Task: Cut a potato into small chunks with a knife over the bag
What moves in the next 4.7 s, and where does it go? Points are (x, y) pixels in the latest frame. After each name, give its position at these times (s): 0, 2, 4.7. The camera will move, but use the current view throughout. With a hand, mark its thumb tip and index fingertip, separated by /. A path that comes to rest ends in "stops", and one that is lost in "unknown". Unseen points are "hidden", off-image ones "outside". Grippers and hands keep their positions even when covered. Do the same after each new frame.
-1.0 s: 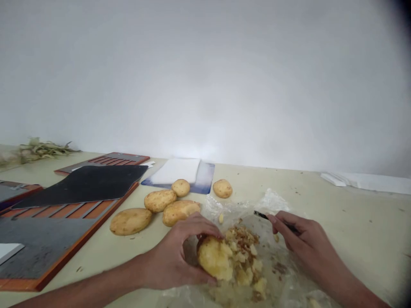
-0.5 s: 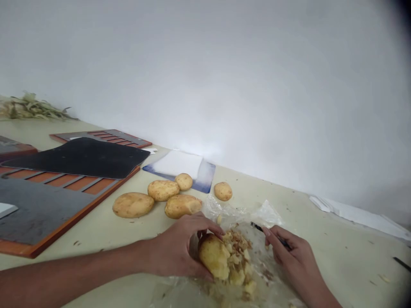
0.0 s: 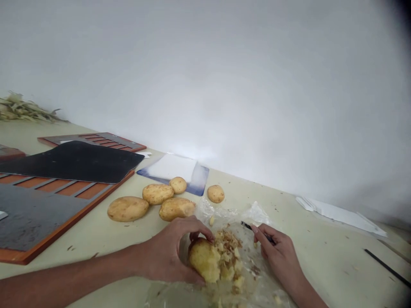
small black knife: (258, 233) (265, 240) hidden
clear plastic bag: (238, 264) (238, 264) (237, 292)
right hand: (253, 227)/(258, 246) (256, 237)/(260, 251) (254, 225)/(253, 226)

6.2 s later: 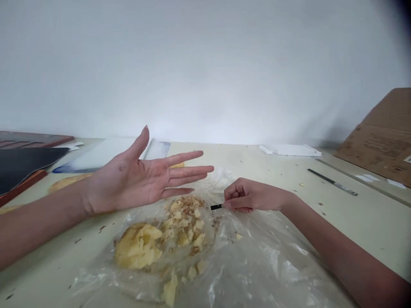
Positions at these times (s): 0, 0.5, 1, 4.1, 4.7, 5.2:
partly cut peeled potato: (138, 246) (138, 246) (138, 246) (144, 245) stops
small black knife: (223, 205) (219, 207) (224, 201) (198, 221) (187, 244) (187, 239)
left hand: (153, 130)/(202, 156) (140, 143)/(189, 173) (96, 245)/(130, 205) (142, 274)/(145, 218) (145, 281)/(150, 218) (147, 280)/(156, 219)
right hand: (224, 208)/(236, 214) (220, 211)/(234, 215) (226, 200)/(242, 206) (189, 219)/(200, 241) (185, 248)/(181, 256) (187, 249)/(179, 245)

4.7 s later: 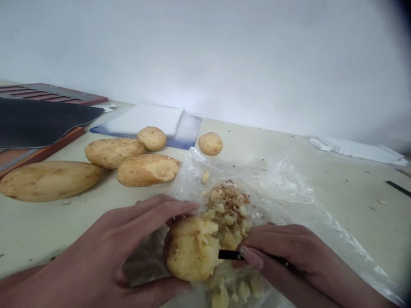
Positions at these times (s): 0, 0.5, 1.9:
partly cut peeled potato: (191, 249) (193, 246) (195, 238)
small black knife: (244, 256) (240, 246) (237, 265)
left hand: (185, 278)/(198, 210) (190, 281)/(205, 213) (172, 259)/(196, 210)
right hand: (246, 265)/(233, 267) (242, 261)/(227, 249) (245, 262)/(244, 273)

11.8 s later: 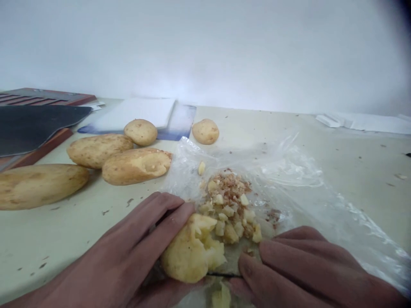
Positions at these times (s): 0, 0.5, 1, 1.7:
partly cut peeled potato: (191, 249) (186, 245) (186, 246) (184, 261)
small black knife: hidden (241, 255) (232, 254) (248, 214)
left hand: (185, 273)/(190, 205) (173, 265)/(184, 211) (192, 257)/(195, 221) (200, 256)/(201, 235)

